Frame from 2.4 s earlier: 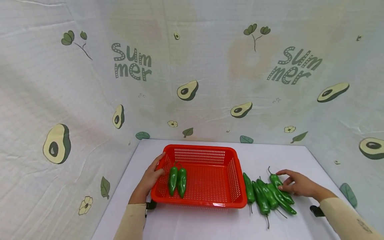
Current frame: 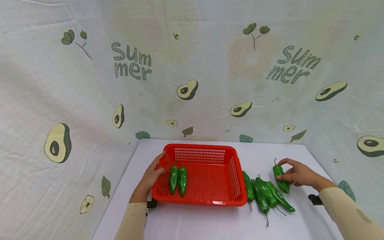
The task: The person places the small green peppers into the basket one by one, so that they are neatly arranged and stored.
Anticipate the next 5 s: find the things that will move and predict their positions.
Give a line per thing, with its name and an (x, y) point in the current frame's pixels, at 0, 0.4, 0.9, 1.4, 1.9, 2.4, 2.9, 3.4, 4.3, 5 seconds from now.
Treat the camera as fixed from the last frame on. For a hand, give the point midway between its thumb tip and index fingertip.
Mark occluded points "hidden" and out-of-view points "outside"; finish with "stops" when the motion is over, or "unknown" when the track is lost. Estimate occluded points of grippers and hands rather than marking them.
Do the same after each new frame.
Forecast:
small green pepper: (281, 179) (278, 172) (263, 161) (244, 152) (222, 156) (205, 159) (193, 162) (190, 170) (191, 178) (192, 179)
right hand: (282, 175) (279, 168) (264, 156) (246, 147) (223, 150) (204, 154) (193, 157) (190, 165) (192, 172) (193, 174)

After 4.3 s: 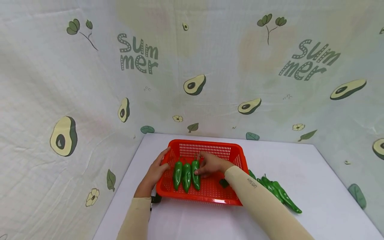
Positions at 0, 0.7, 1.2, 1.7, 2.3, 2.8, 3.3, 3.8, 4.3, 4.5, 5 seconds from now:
right hand: (197, 170) (198, 172) (198, 173) (198, 173) (198, 171) (201, 170) (214, 166) (245, 169) (271, 182) (278, 186) (284, 189)

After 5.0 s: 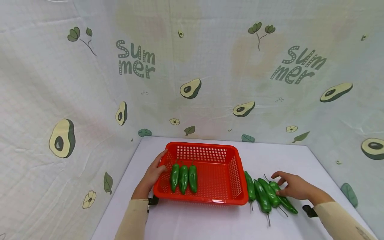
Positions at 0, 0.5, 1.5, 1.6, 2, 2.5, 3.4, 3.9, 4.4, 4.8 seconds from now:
small green pepper: (283, 198) (283, 198) (284, 200) (284, 200) (283, 200) (283, 200) (285, 196) (283, 192) (273, 179) (259, 168)
right hand: (277, 188) (278, 189) (280, 192) (280, 192) (280, 193) (280, 193) (282, 189) (281, 185) (271, 173) (258, 161)

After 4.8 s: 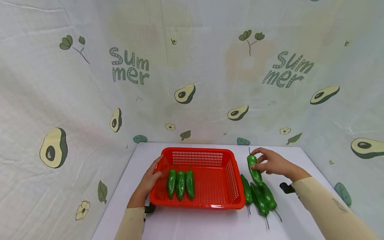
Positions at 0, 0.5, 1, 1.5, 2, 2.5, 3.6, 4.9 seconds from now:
small green pepper: (254, 170) (235, 165) (213, 163) (197, 168) (190, 170) (190, 175) (196, 182) (196, 185)
right hand: (253, 163) (234, 157) (212, 156) (196, 161) (190, 164) (190, 170) (197, 176) (198, 180)

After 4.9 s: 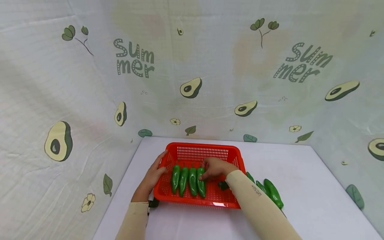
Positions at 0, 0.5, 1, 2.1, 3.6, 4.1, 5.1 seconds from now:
small green pepper: (273, 193) (273, 193) (273, 193) (273, 193) (273, 193) (276, 200) (281, 202)
right hand: (202, 177) (202, 178) (202, 178) (202, 167) (276, 187) (273, 192) (277, 193)

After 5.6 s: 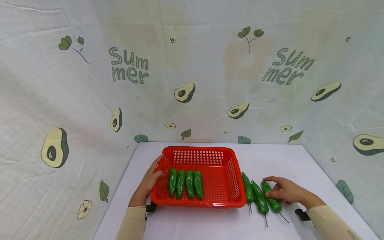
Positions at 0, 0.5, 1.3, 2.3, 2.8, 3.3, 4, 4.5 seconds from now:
small green pepper: (271, 197) (271, 197) (274, 193) (258, 158) (237, 155) (215, 158) (199, 164) (193, 169)
right hand: (269, 191) (268, 191) (271, 186) (258, 152) (236, 148) (214, 152) (199, 159) (192, 164)

